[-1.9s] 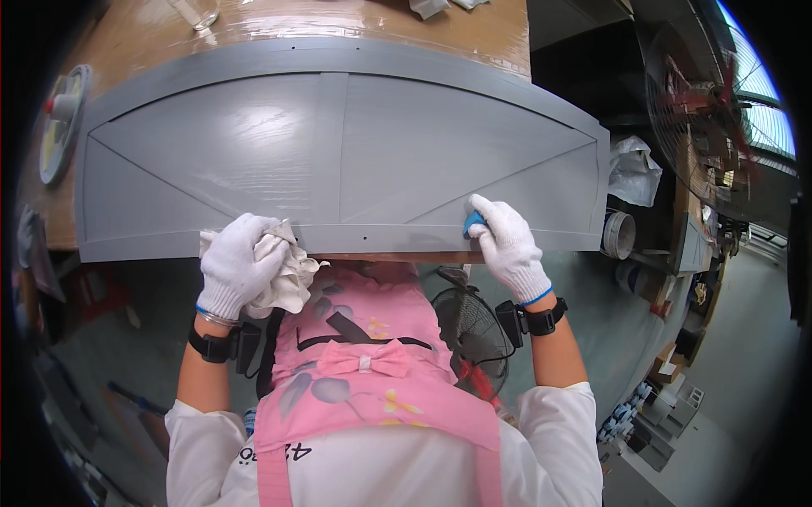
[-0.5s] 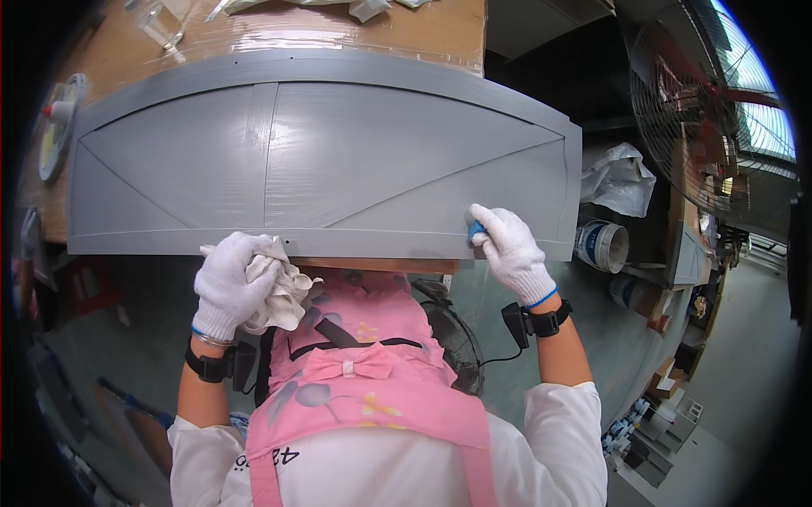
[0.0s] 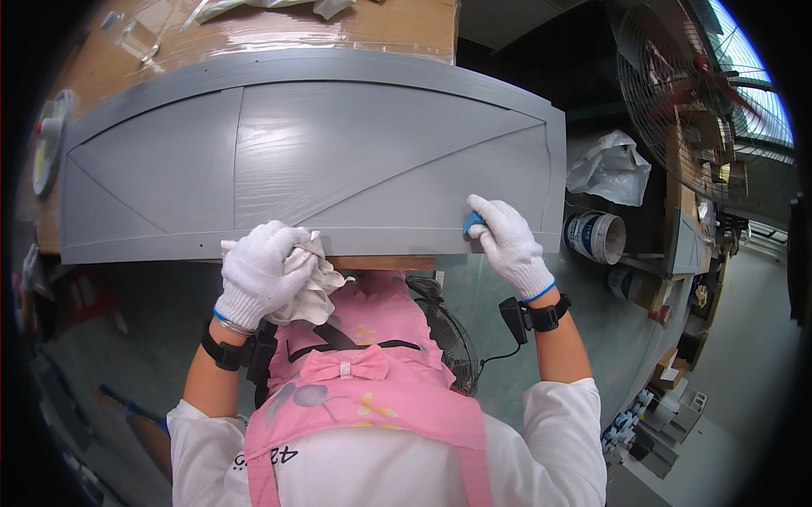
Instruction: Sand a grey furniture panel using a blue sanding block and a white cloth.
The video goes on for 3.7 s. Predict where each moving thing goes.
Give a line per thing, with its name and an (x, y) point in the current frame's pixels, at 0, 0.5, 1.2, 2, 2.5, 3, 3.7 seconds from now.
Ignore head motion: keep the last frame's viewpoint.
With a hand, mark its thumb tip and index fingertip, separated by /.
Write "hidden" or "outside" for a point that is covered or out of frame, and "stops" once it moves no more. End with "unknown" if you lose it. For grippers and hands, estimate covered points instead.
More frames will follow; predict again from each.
blue sanding block: (473, 223) (493, 228) (520, 238) (540, 240) (538, 241) (546, 242) (496, 241)
crumpled white cloth: (302, 281) (317, 281) (319, 286) stops
right hand: (478, 228)/(473, 203) (501, 234)/(497, 207) (524, 241)/(520, 218) (545, 243)/(544, 222) (546, 245)/(545, 223) (552, 245)/(553, 224) (513, 247)/(513, 221)

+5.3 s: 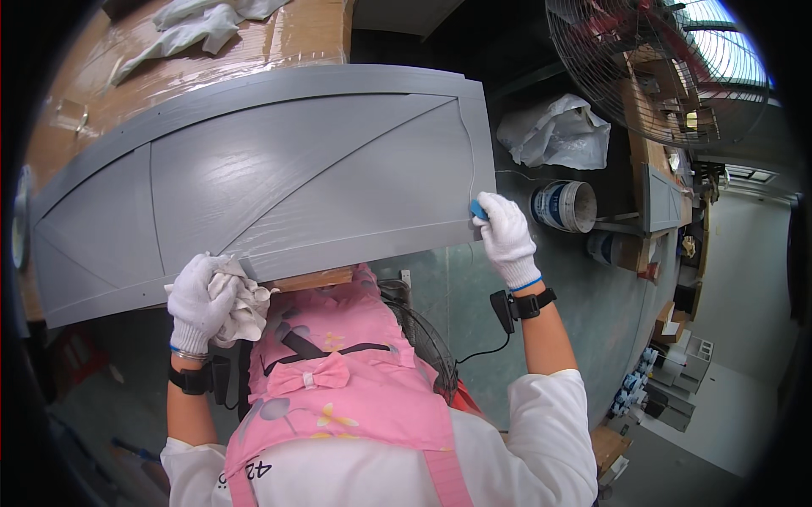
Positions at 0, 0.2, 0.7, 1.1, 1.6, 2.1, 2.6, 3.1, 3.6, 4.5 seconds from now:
blue sanding block: (477, 210) (474, 214) (470, 204) (473, 188) (473, 177) (474, 159) (469, 139) (462, 111) (468, 138) (495, 200)
crumpled white cloth: (241, 304) (241, 304) (241, 305) (240, 306) (241, 305) (239, 304) (240, 303) (241, 301) (241, 300) (443, 152)
left hand: (227, 283)/(220, 263) (227, 284)/(221, 264) (224, 284)/(220, 265) (226, 285)/(219, 264) (227, 287)/(220, 265) (226, 287)/(218, 265) (224, 286)/(217, 266) (228, 286)/(220, 267) (227, 281)/(219, 265) (470, 173)/(476, 160)
right hand: (486, 221)/(482, 201) (484, 220)/(478, 198) (480, 207)/(473, 184) (480, 190)/(475, 170) (479, 178)/(473, 159) (481, 161)/(474, 143) (480, 143)/(466, 124) (469, 113)/(462, 97) (475, 139)/(471, 122) (501, 196)/(495, 211)

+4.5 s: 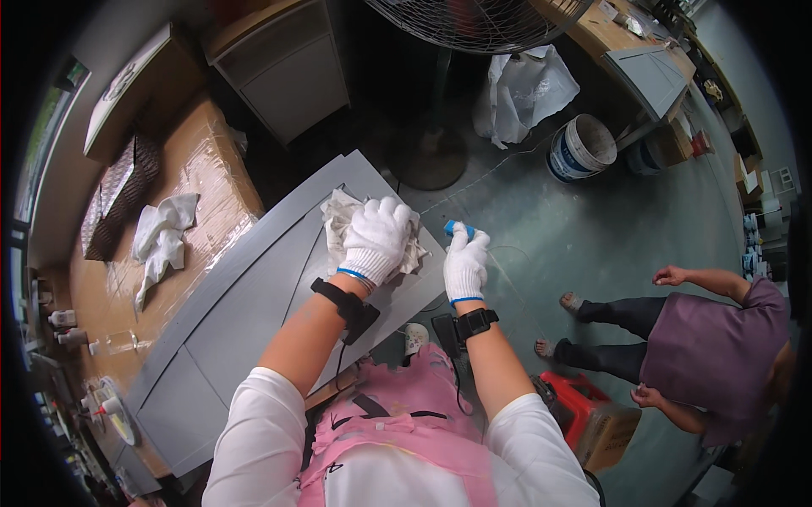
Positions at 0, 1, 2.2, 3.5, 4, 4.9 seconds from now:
blue sanding block: (458, 229) (463, 233) (462, 235) (461, 232) (462, 231) (465, 195)
crumpled white cloth: (368, 234) (370, 237) (327, 206) (373, 299) (382, 316) (252, 400)
left hand: (404, 232)/(402, 217) (403, 240)/(399, 229) (369, 197)/(359, 190) (419, 311)/(415, 302) (413, 295)/(409, 270) (235, 381)/(229, 371)
right hand: (458, 225)/(468, 236) (454, 227)/(470, 236) (455, 228)/(473, 234) (456, 227)/(473, 232) (454, 226)/(470, 233) (456, 194)/(477, 183)

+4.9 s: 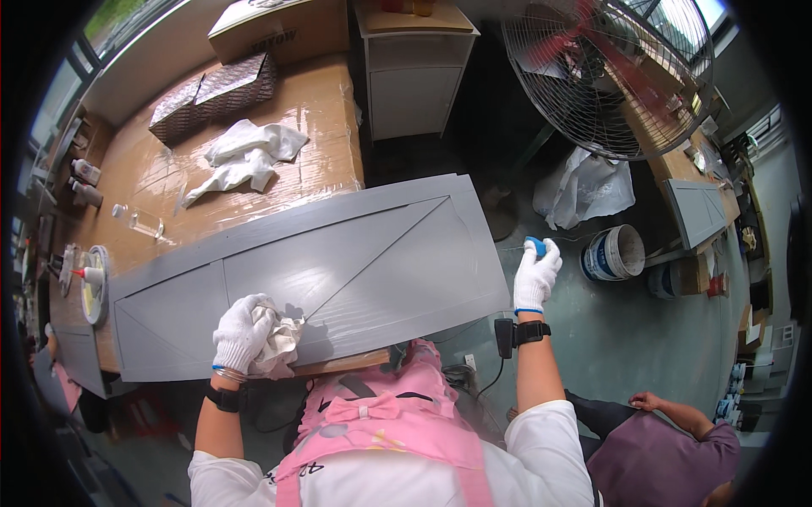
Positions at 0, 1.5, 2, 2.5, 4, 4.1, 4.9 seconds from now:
blue sanding block: (535, 247) (452, 197) (441, 199) (417, 204) (336, 221) (336, 220) (267, 245)
crumpled white cloth: (275, 340) (247, 376) (248, 375) (249, 374) (239, 377) (236, 379) (177, 372)
left hand: (270, 313)/(265, 302) (231, 349)/(229, 349) (231, 349)/(229, 349) (233, 350)/(230, 349) (222, 359)/(221, 353) (220, 362)/(218, 356) (166, 352)/(168, 348)
right hand: (530, 243)/(547, 242) (460, 202)/(455, 189) (448, 205)/(444, 188) (425, 210)/(420, 194) (345, 227)/(338, 217) (346, 226)/(339, 217) (275, 251)/(269, 241)

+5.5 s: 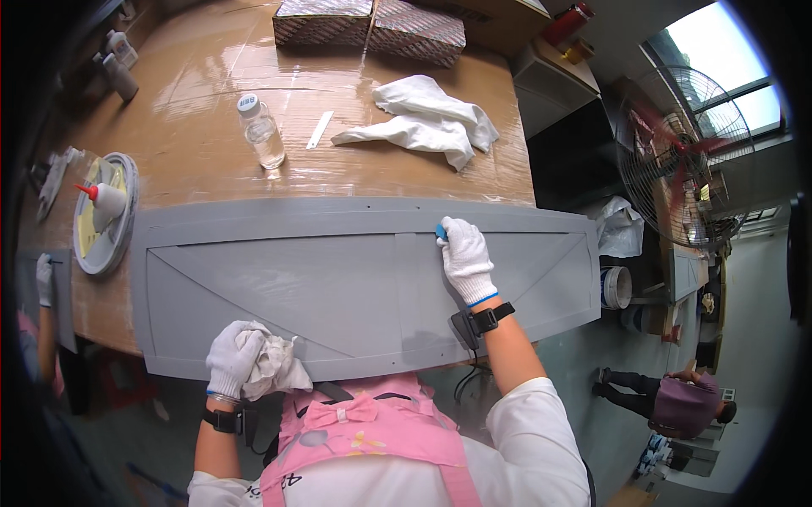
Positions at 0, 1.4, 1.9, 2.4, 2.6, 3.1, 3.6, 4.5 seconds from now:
blue sanding block: (440, 231) (288, 238) (142, 188) (125, 179) (127, 180) (124, 186) stops
crumpled white cloth: (273, 364) (241, 365) (194, 360) (193, 363) (193, 363) (188, 364) (187, 365) (359, 229)
left hand: (257, 337)/(254, 330) (221, 336)/(222, 329) (176, 340)/(179, 333) (180, 347)/(180, 336) (181, 348)/(182, 337) (176, 347)/(177, 336) (170, 344)/(172, 336) (296, 319)/(279, 280)
right hand: (448, 242)/(445, 224) (307, 244)/(298, 223) (171, 196)/(159, 185) (139, 184)/(137, 174) (137, 184)/(140, 180) (144, 190)/(133, 182) (145, 216)/(136, 195) (362, 239)/(374, 206)

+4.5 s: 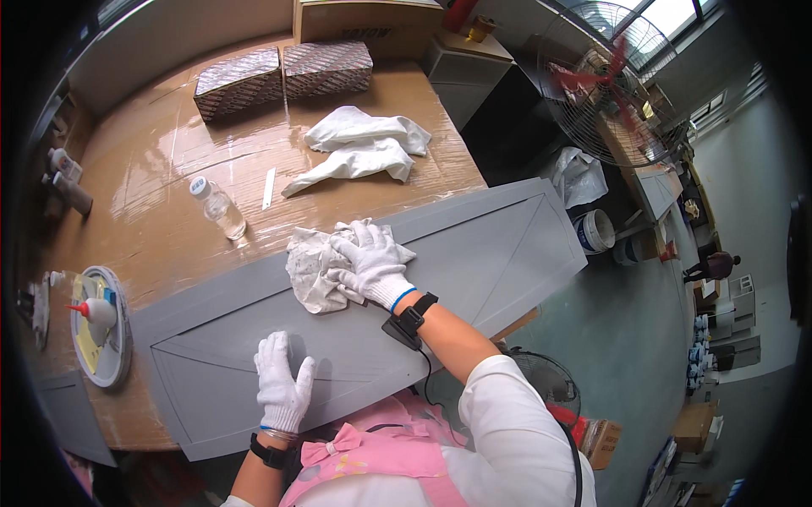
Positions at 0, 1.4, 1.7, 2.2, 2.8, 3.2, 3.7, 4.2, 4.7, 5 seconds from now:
grey furniture panel: (384, 311) (384, 311) (384, 311) (384, 311) (384, 311) (384, 311) (394, 327) (406, 303) (439, 269) (440, 281)
crumpled white cloth: (332, 266) (595, 284) (559, 250) (440, 360) (419, 402) (407, 316) (468, 385) (436, 333) (420, 292) (470, 353)
left hand: (306, 364)/(279, 335) (282, 356)/(260, 333) (289, 349)/(268, 326) (297, 380)/(273, 359) (282, 420)/(258, 407) (305, 421)/(279, 403) (305, 424)/(305, 408) (282, 461)/(282, 444) (269, 504)/(241, 474) (182, 426)/(163, 387)
right hand: (338, 274)/(338, 241) (611, 268)/(606, 265) (532, 262)/(542, 241) (458, 338)/(438, 323) (426, 374)/(409, 364) (388, 309)/(381, 290) (468, 361)/(457, 359) (452, 293)/(437, 295) (437, 266)/(420, 262) (470, 314)/(463, 320)

